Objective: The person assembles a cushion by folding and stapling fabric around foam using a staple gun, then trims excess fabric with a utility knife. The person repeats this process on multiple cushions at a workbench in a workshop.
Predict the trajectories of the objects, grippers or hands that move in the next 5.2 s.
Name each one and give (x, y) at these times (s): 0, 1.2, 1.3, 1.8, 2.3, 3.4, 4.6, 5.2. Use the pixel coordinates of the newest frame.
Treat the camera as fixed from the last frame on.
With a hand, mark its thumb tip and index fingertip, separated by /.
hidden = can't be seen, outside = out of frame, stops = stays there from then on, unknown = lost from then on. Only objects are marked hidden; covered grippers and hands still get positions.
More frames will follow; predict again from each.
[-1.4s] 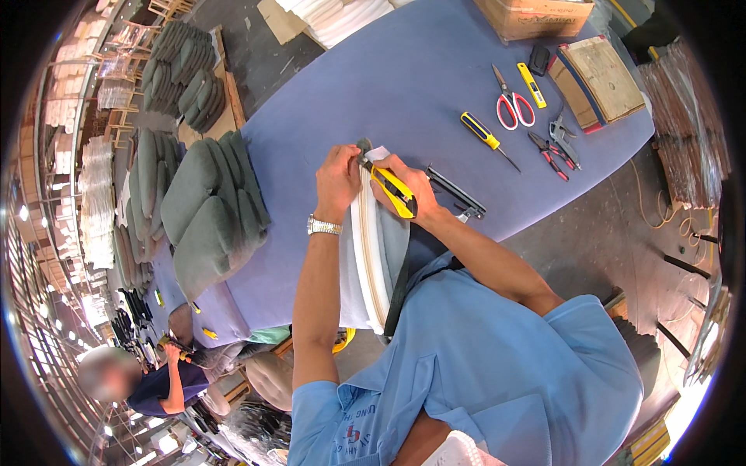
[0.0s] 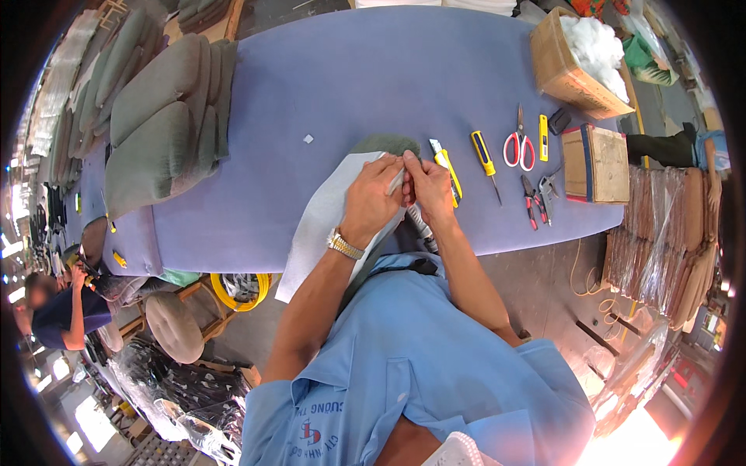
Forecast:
green fabric cushion with white foam: (347, 216) (334, 221) (333, 223) (345, 222) (350, 221) (349, 188) (345, 189) (317, 198)
silver pneumatic staple gun: (420, 221) (420, 221) (420, 221) (420, 200) (440, 205) (427, 194) (416, 195) (408, 215)
left hand: (397, 186)/(401, 160) (381, 143)/(388, 123) (386, 153)/(387, 125) (388, 165)/(382, 126) (387, 168)/(379, 129) (383, 188)/(388, 136) (375, 183)/(381, 136) (348, 146)/(330, 132)
right hand: (407, 152)/(405, 177) (387, 165)/(379, 187) (392, 167)/(384, 187) (398, 210)/(411, 194) (429, 223)/(442, 200) (413, 199)/(420, 167) (408, 210)/(410, 163) (402, 228)/(404, 200)

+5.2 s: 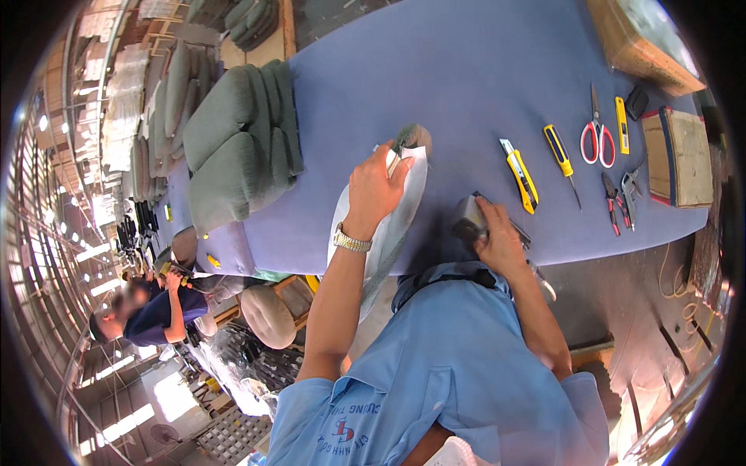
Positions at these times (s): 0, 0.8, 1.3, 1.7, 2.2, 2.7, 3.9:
green fabric cushion with white foam: (385, 216) (284, 240) (315, 238) (323, 228) (344, 241) (341, 258) (348, 251)
large yellow utility knife: (521, 177) (521, 177) (521, 177) (521, 177) (481, 161) (348, 317) (360, 296)
silver pneumatic staple gun: (480, 224) (467, 237) stops
left hand: (409, 161)/(391, 147) (265, 258)/(212, 253) (254, 287)/(227, 268) (323, 294)/(325, 301) (350, 306)/(351, 306) (362, 319)/(354, 308) (370, 319)/(365, 311)
right hand: (475, 238)/(476, 209) outside outside (531, 164)/(547, 147) (489, 165)/(495, 142) (352, 320)/(358, 289) (346, 289)/(356, 289)

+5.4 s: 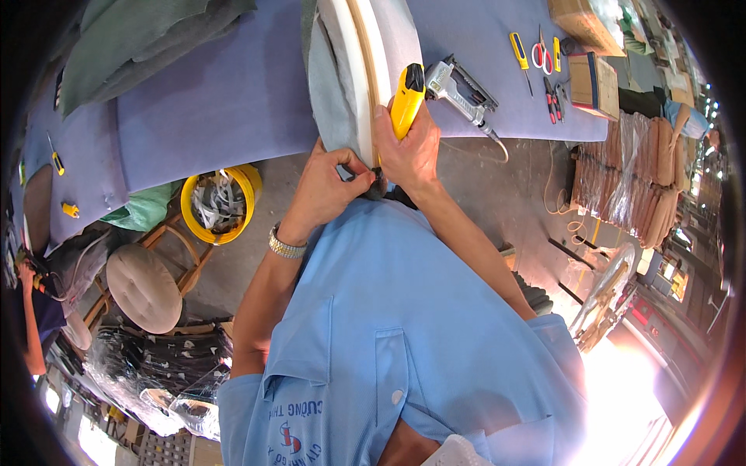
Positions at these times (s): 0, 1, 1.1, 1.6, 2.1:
large yellow utility knife: (404, 107) (398, 97) (399, 96) (389, 96) (399, 99)
right hand: (378, 110)/(391, 109) (375, 94)/(380, 102) (374, 95)/(379, 100) (367, 98)/(375, 97) (375, 99)/(384, 101)

